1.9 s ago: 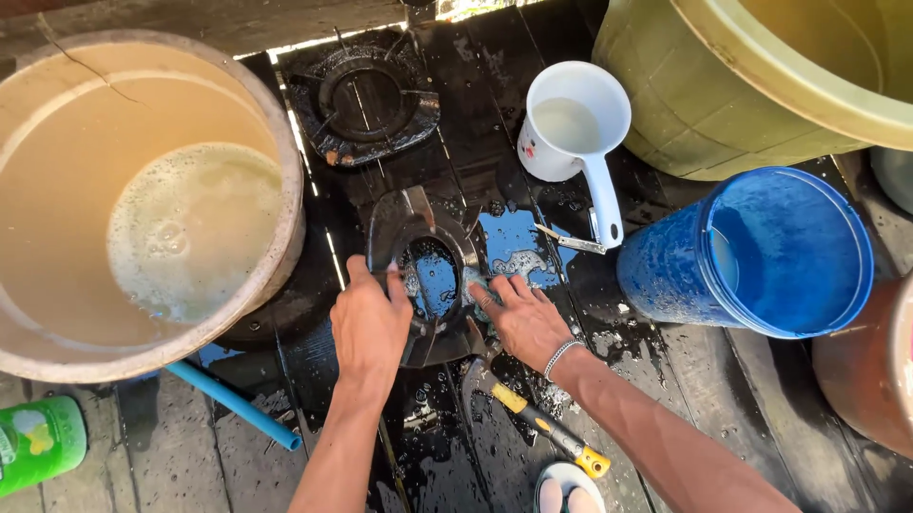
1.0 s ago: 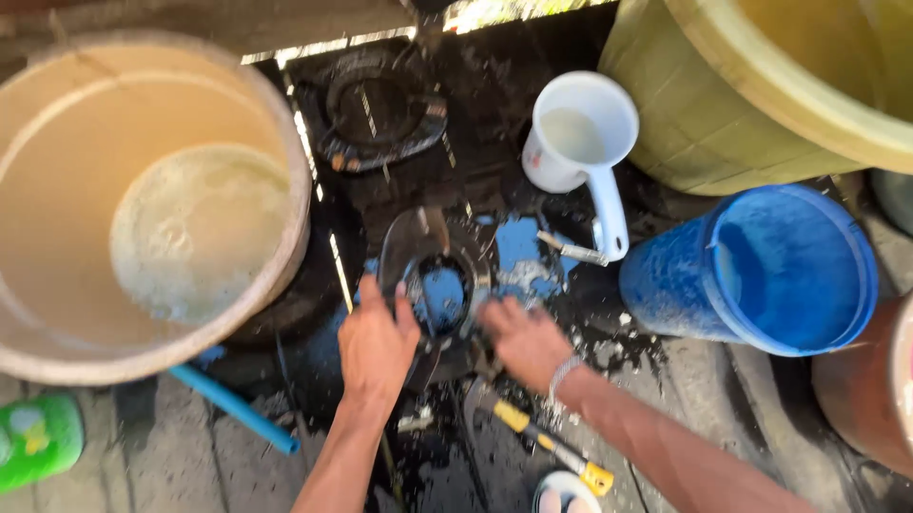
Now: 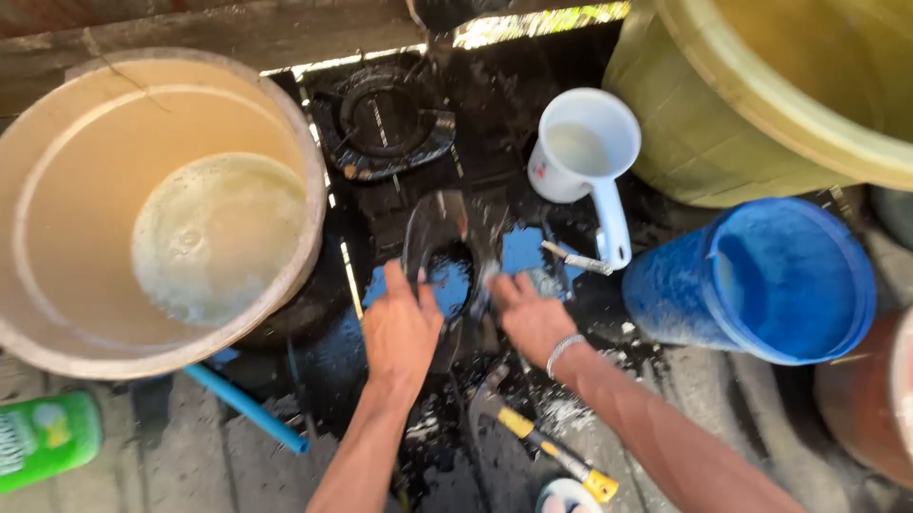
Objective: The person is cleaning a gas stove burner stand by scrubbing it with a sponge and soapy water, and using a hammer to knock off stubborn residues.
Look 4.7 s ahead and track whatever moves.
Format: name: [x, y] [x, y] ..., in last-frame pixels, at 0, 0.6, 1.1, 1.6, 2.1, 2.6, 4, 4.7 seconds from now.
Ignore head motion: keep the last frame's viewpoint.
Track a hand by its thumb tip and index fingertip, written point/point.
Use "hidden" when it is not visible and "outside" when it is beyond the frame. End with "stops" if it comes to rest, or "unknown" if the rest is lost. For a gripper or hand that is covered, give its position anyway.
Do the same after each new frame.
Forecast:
black metal burner stand: [448, 276] [448, 281] [451, 279] [441, 281] [434, 288] [433, 295] [440, 285] [453, 281]
green scouring sponge: [491, 281] [492, 302] [492, 274] [488, 283] [496, 312] [531, 296] [473, 321] [496, 311]
left hand: [423, 282]/[402, 274] [423, 293]/[399, 281] [424, 284]/[402, 280] [415, 290]/[394, 289] [399, 298]/[381, 303] [391, 311]/[388, 296] [413, 290]/[416, 280] [427, 290]/[438, 286]
right hand: [516, 322]/[496, 288] [517, 337]/[483, 288] [521, 320]/[493, 271] [518, 323]/[484, 283] [529, 340]/[483, 308] [542, 327]/[521, 287] [506, 354]/[472, 320] [522, 352]/[489, 303]

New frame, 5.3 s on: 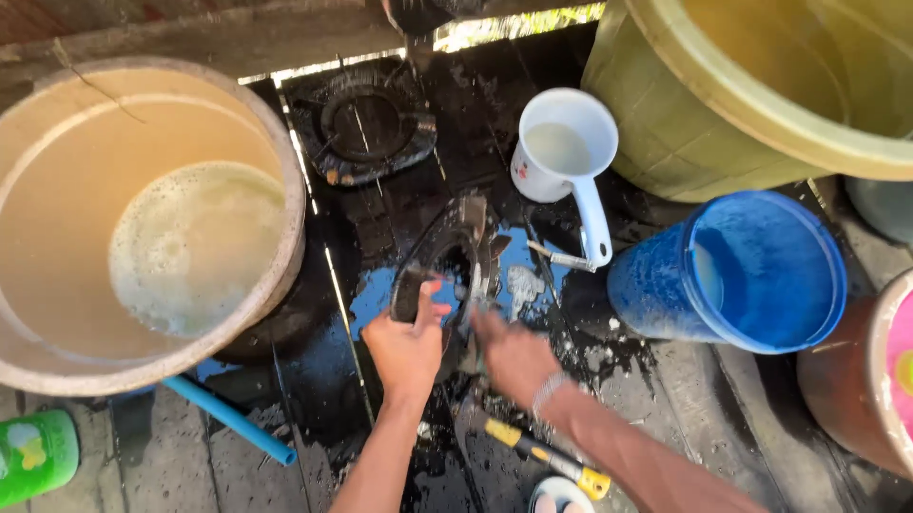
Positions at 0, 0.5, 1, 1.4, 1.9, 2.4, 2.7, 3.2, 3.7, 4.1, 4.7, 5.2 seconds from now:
black metal burner stand: [447, 282] [447, 280] [439, 293] [434, 288] [431, 297] [432, 296] [434, 298] [424, 306] [432, 305] [433, 304] [430, 301] [429, 309]
green scouring sponge: [478, 316] [475, 338] [488, 333] [473, 334] [484, 332] [489, 323] [488, 323] [482, 310] [480, 338] [485, 340] [499, 326] [507, 332]
left hand: [427, 288]/[436, 282] [426, 286]/[435, 284] [411, 297]/[423, 296] [407, 296]/[419, 297] [404, 304]/[414, 304] [402, 306]/[412, 307] [406, 307]/[416, 307] [393, 320]/[396, 314] [402, 316]/[405, 311] [402, 319]/[410, 314] [323, 288]/[348, 311] [388, 293]/[398, 301]
right hand: [497, 355]/[475, 306] [502, 365]/[482, 325] [508, 366]/[475, 315] [513, 365]/[475, 330] [510, 371]/[469, 326] [511, 352]/[476, 311] [512, 351]/[478, 305] [499, 337]/[481, 305] [513, 364]/[476, 329] [511, 363]/[478, 332] [509, 350]/[496, 311] [516, 325]/[499, 297]

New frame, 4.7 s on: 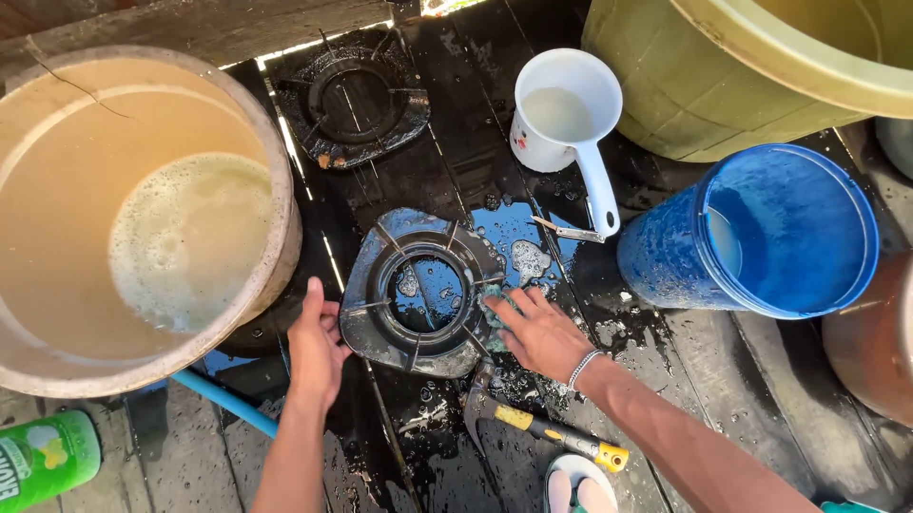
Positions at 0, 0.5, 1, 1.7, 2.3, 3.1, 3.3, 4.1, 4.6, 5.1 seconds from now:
black metal burner stand: [422, 292] [420, 300] [397, 279] [398, 283] [389, 287] [388, 276] [386, 274] [395, 272] [400, 270] [392, 273]
green scouring sponge: [494, 313] [501, 319] [453, 306] [448, 308] [458, 315] [426, 327] [423, 331] [424, 322] stops
left hand: [311, 285]/[341, 306] [376, 287]/[388, 294] [371, 270]/[381, 278] [378, 285]/[386, 287] [362, 290]/[371, 295] [341, 304]/[371, 293] [343, 308]/[373, 299] [351, 301]/[381, 297] [358, 301]/[385, 297] [351, 309]/[381, 302]
right hand: [505, 337]/[489, 298] [510, 312]/[491, 284] [469, 328]/[450, 294] [478, 341]/[447, 310] [477, 340]/[453, 306] [442, 357]/[418, 327] [444, 364]/[414, 332] [427, 342]/[422, 322] [418, 335]/[414, 301] [422, 336]/[422, 305]

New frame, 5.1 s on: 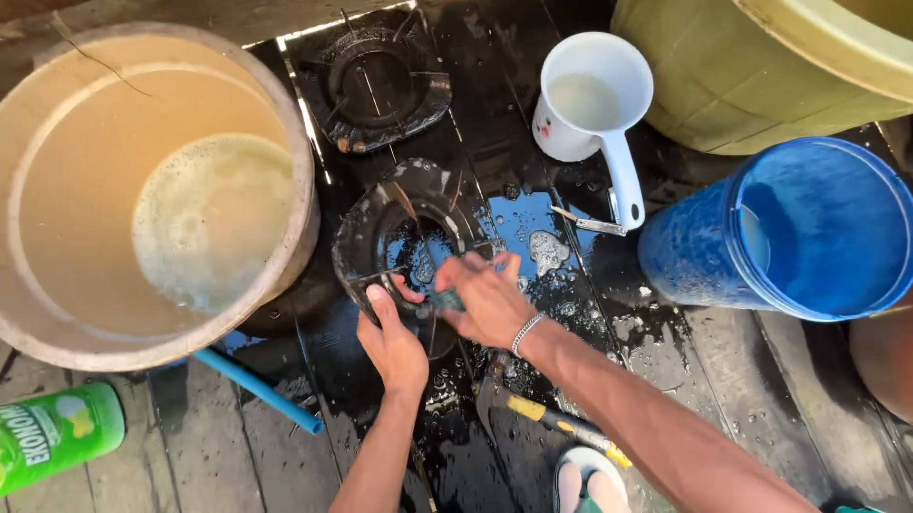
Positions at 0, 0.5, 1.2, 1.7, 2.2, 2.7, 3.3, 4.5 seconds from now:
green scouring sponge: [445, 302] [442, 307] [449, 303] [484, 297] [467, 312] [463, 315] [484, 298] [511, 276]
left hand: [372, 289]/[402, 283] [389, 289]/[412, 283] [389, 292]/[411, 284] [376, 278]/[402, 274] [363, 268]/[395, 267] [357, 265]/[392, 264] [353, 264]/[391, 264] [359, 276]/[371, 277]
right hand: [441, 319]/[443, 288] [443, 313]/[439, 288] [454, 310]/[451, 285] [470, 276]/[476, 257] [473, 325]/[463, 318] [464, 307]/[448, 302] [470, 303]/[477, 260] [520, 291]/[514, 254]

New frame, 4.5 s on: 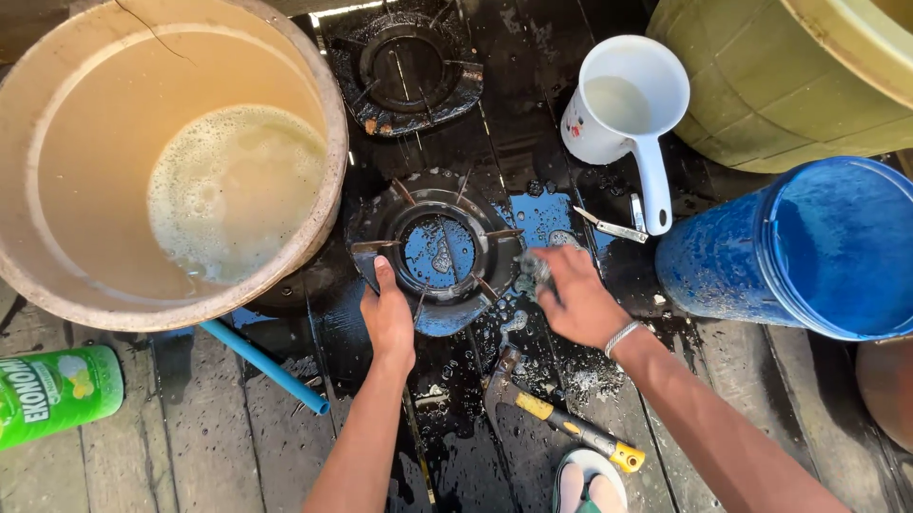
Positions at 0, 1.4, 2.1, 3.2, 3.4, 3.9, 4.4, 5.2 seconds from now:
black metal burner stand: [434, 251] [435, 246] [436, 241] [453, 238] [437, 248] [444, 231] [442, 228] [444, 236]
green scouring sponge: [532, 274] [481, 293] [483, 299] [525, 322] [538, 295] [496, 256] [513, 273] [533, 282]
left hand: [380, 261]/[389, 264] [479, 311]/[471, 294] [477, 310]/[470, 300] [442, 232]/[420, 238] [396, 209]/[401, 212] [411, 186]/[410, 196] [414, 191]/[405, 191] [451, 265]/[413, 215]
right hand: [541, 289]/[537, 251] [485, 299]/[476, 287] [502, 319]/[489, 306] [529, 291]/[529, 273] [528, 279]/[531, 265] [526, 281]/[511, 257] [518, 271]/[512, 252] [543, 299]/[533, 264]

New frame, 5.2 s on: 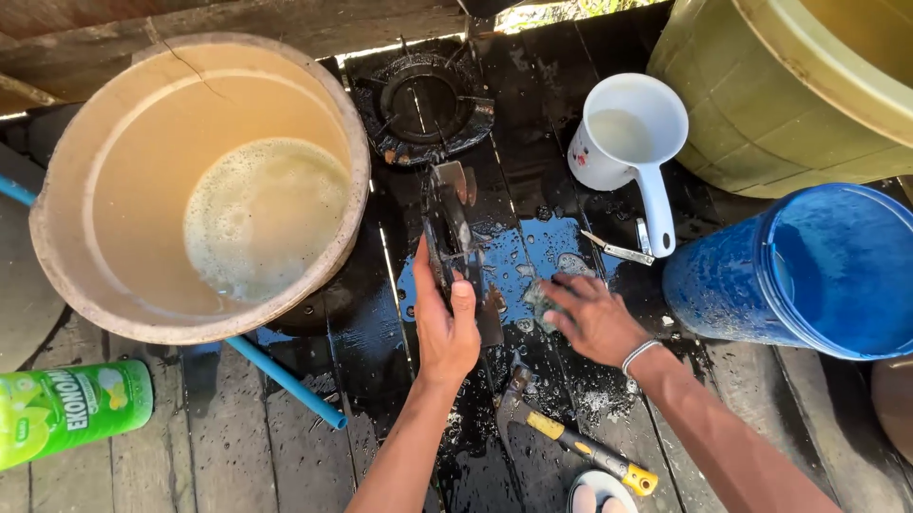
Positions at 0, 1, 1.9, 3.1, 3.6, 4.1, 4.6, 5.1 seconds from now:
green scouring sponge: [542, 299] [570, 301] stops
white plastic water dipper: [629, 133] [634, 124] [474, 119] [582, 180] [518, 121] [450, 115] [466, 129] [581, 119]
left hand: [463, 281]/[428, 234] [395, 254]/[420, 258] [389, 261]/[386, 261] [509, 260]/[524, 236] [496, 167]/[482, 150] [371, 171]/[356, 96] [401, 165]/[371, 120] [419, 293]/[409, 288]
right hand: [551, 316]/[542, 282] [628, 188]/[628, 190] [538, 195]/[541, 170] [650, 276]/[655, 254] [555, 232]/[565, 212] [402, 230]/[406, 212] [432, 223]/[433, 180] [587, 187]/[600, 188]

